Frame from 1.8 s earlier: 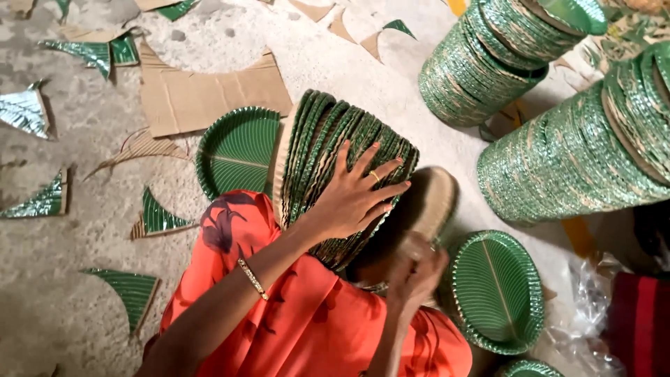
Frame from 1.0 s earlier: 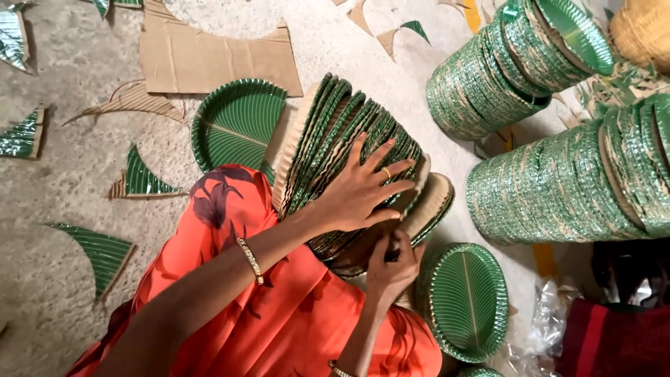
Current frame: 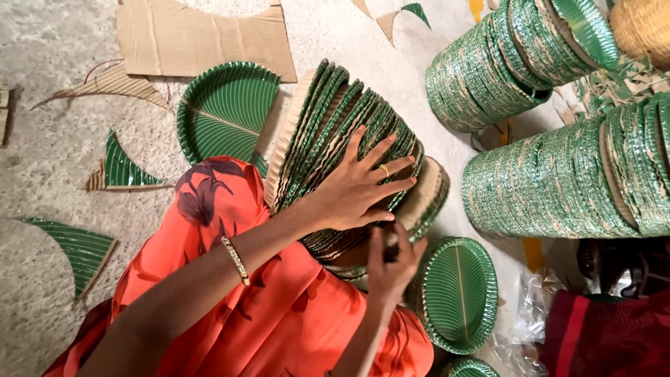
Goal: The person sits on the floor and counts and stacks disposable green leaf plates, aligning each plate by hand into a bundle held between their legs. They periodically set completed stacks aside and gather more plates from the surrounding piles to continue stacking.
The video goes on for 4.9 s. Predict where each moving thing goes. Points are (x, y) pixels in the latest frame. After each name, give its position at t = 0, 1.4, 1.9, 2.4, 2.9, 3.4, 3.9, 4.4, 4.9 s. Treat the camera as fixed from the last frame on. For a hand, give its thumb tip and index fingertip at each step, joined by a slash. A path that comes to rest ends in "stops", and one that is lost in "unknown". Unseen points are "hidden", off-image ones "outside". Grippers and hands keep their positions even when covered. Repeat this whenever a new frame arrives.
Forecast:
small bundle of green leaf plates: (414, 209) (407, 208) (404, 204) (398, 203) (406, 207) (409, 200) (409, 199) (416, 201) (420, 187)
left hand: (393, 222)/(411, 182) (375, 206)/(407, 169) (375, 200)/(403, 179) (373, 199)/(407, 171) (371, 197)/(407, 166) (371, 195)/(405, 170) (372, 192)/(407, 170) (374, 191)/(407, 167) (380, 201)/(402, 164)
right hand: (384, 235)/(393, 224) (395, 244)/(400, 226) (378, 235)/(391, 225) (385, 237)/(394, 223) (395, 241)/(400, 227) (382, 229)/(397, 223) (366, 228)/(380, 223) (380, 228)/(397, 220) (366, 217)/(377, 219)

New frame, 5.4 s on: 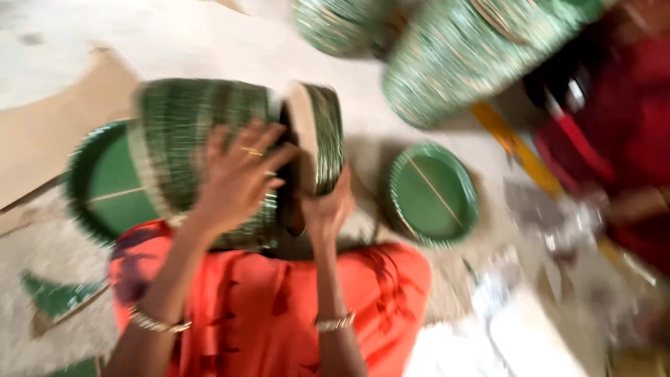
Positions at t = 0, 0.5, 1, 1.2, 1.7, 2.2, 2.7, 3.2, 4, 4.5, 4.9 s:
large stack of green leaf plates: (207, 162) (272, 160) (227, 161) (226, 165) (251, 171) (263, 171) (255, 175) stops
small bundle of green leaf plates: (316, 147) (594, 216) (494, 249) stops
small bundle of green leaf plates: hidden hidden hidden hidden (298, 162) (329, 170) (335, 170) (319, 170) (333, 170) stops
left hand: (280, 181)/(291, 150) (291, 184)/(267, 128) (263, 196)/(230, 120) (261, 195)/(232, 120) (296, 203)/(288, 149) (306, 195)/(301, 151) (297, 204)/(299, 145) (299, 205)/(307, 155) (298, 209)/(309, 171) (294, 210)/(309, 169) (295, 210)/(302, 159)
right hand: (303, 189)/(356, 161) (525, 256)/(537, 252) (435, 234)/(454, 224) (290, 216)/(293, 195) (298, 224)/(293, 217) (333, 215)/(341, 196) (338, 216)/(345, 193) (325, 212)/(350, 184) (343, 213)/(334, 207) (309, 214)/(317, 201) (324, 215)/(320, 202)

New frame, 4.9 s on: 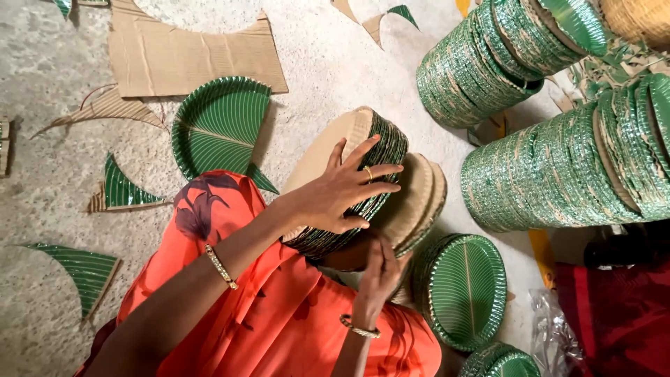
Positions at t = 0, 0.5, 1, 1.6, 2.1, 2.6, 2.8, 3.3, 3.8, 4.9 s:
small bundle of green leaf plates: (406, 209) (406, 208) (411, 211) (405, 203) (411, 207) (403, 201) (401, 200) (407, 199) (406, 201) (403, 190)
left hand: (362, 230)/(398, 190) (362, 226)/(396, 190) (362, 224)/(398, 195) (355, 218)/(393, 194) (357, 218)/(387, 192) (362, 223)/(388, 192) (358, 219)/(389, 194) (355, 216)/(383, 195) (354, 216)/(392, 184) (356, 212)/(383, 192)
right hand: (374, 248)/(376, 234) (375, 251)/(380, 238) (364, 238)/(385, 227) (358, 234)/(368, 231) (370, 249)/(381, 233) (369, 246)/(375, 226) (352, 232)/(368, 222) (378, 247)/(387, 232) (377, 251)/(385, 234) (350, 224)/(362, 218)

